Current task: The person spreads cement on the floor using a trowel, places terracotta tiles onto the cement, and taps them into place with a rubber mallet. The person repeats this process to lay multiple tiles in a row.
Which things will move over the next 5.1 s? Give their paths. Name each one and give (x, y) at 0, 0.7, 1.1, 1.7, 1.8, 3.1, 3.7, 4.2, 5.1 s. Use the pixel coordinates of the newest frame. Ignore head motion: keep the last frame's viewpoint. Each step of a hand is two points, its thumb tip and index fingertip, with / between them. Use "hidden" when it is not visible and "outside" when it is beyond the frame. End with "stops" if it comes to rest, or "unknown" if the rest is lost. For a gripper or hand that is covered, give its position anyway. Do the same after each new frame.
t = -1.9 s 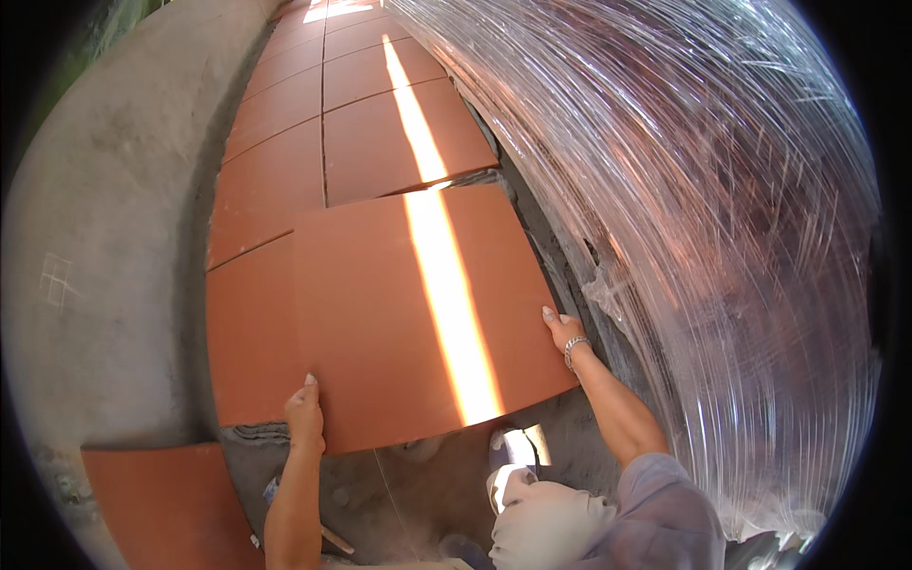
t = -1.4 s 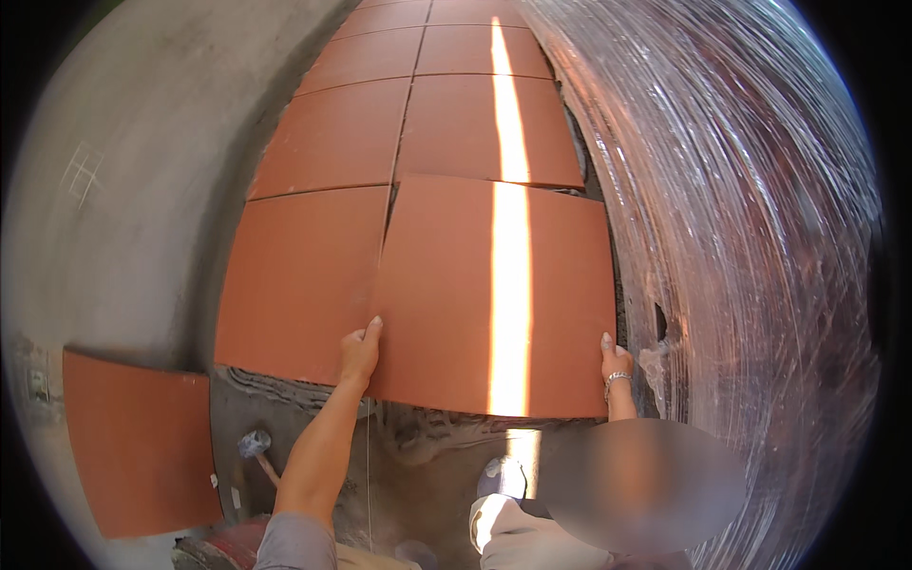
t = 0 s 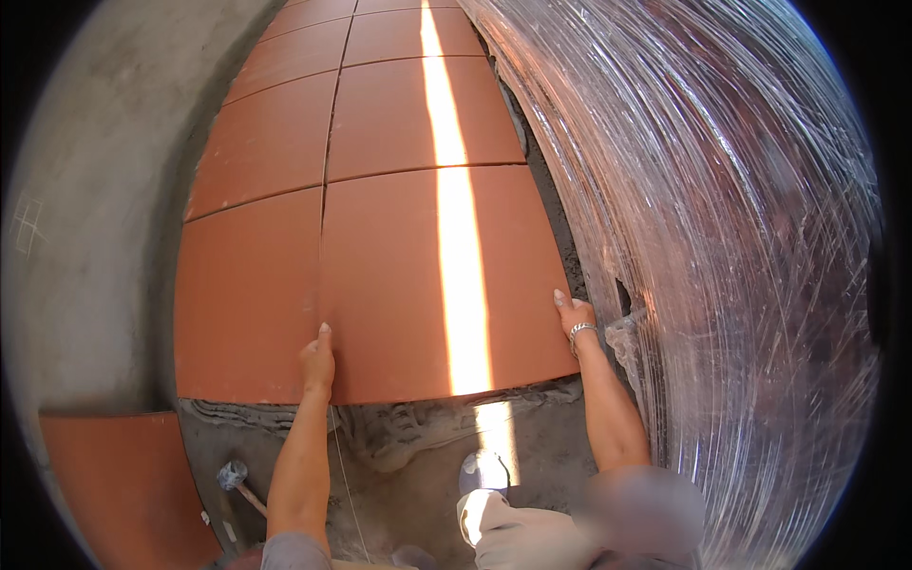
rubber mallet with wooden handle: (245, 490) (245, 490) (245, 490) (247, 486) (233, 471) (501, 227) (528, 221) (507, 272) (516, 321)
left hand: (324, 324)/(330, 355) (334, 330)/(330, 355) (212, 335)/(204, 349) (260, 484)/(255, 488) (250, 470)/(245, 472) (462, 377)/(420, 326) (462, 376)/(419, 327) (460, 374)/(422, 332) (463, 370)/(424, 333)
right hand: (555, 292)/(559, 306) (560, 297)/(574, 304) (529, 325)/(541, 317) (508, 380)/(515, 372) (498, 382)/(504, 375) (508, 268)/(513, 283) (532, 286)/(545, 290) (520, 327)/(525, 329) (525, 369)/(537, 376)

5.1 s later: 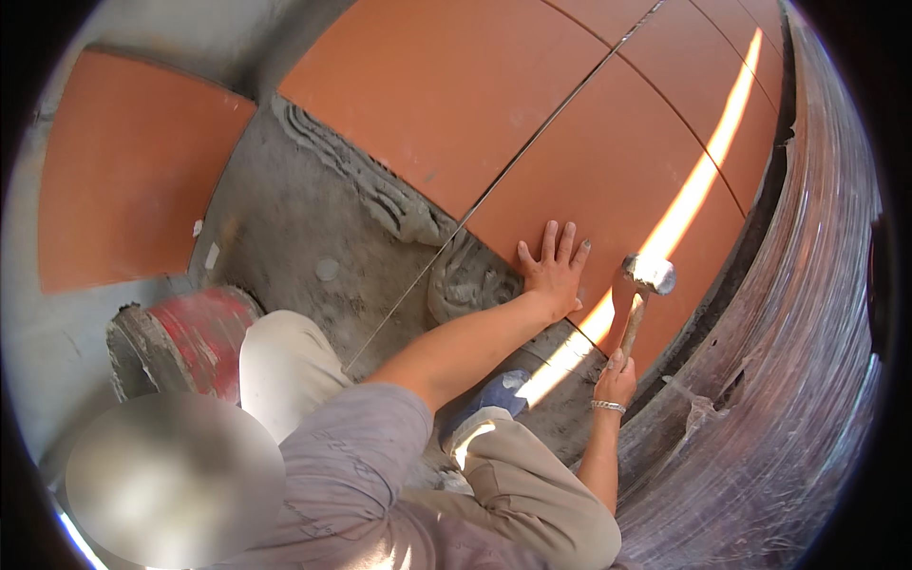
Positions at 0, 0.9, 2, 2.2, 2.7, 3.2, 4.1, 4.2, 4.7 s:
rubber mallet with wooden handle: (637, 306) (707, 266) (699, 289) (664, 323) (640, 341) (658, 336) (644, 330) (657, 328) (665, 344)
left hand: (578, 303)/(581, 243) (618, 280)/(646, 219) (610, 276)/(643, 213) (608, 272)/(644, 211) (609, 269)/(645, 207) (582, 290)/(594, 227) unknown
right hand: (613, 349)/(608, 360) (664, 301)/(657, 313) (651, 318)/(644, 329) (622, 350)/(617, 360) (599, 368)/(595, 378) (624, 373)/(614, 379) (620, 366)/(615, 375) (628, 371)/(619, 378) (618, 375)/(609, 379)

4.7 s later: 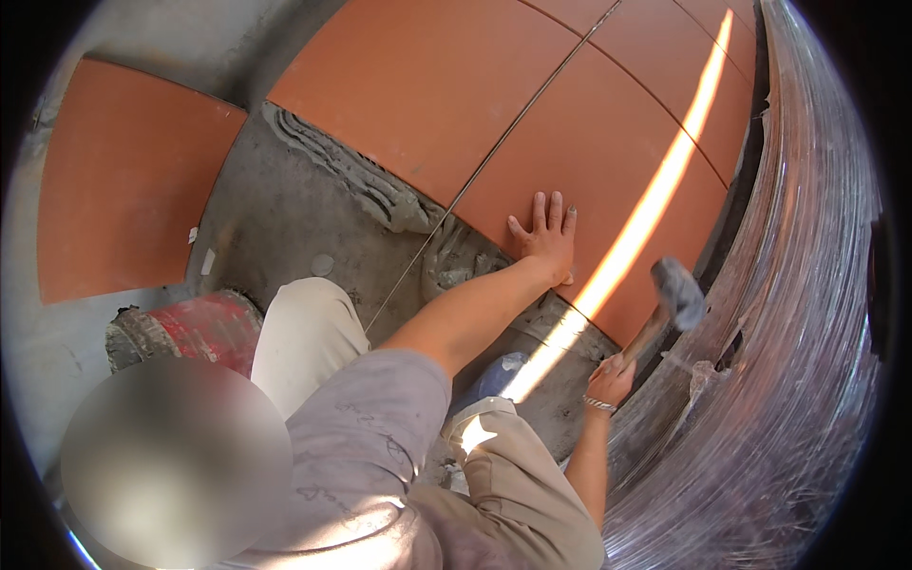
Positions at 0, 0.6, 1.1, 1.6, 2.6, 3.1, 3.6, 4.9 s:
rubber mallet with wooden handle: (660, 316) (618, 306) (635, 314) (687, 270) (710, 233) (688, 244) (684, 249) (680, 262)
right hand: (616, 350)/(608, 357) (596, 352)/(598, 360) (610, 358)/(607, 367) (658, 305)/(652, 315) (680, 259)/(671, 275) (665, 273)/(658, 290) (660, 281)/(652, 297) (669, 316)/(686, 289)

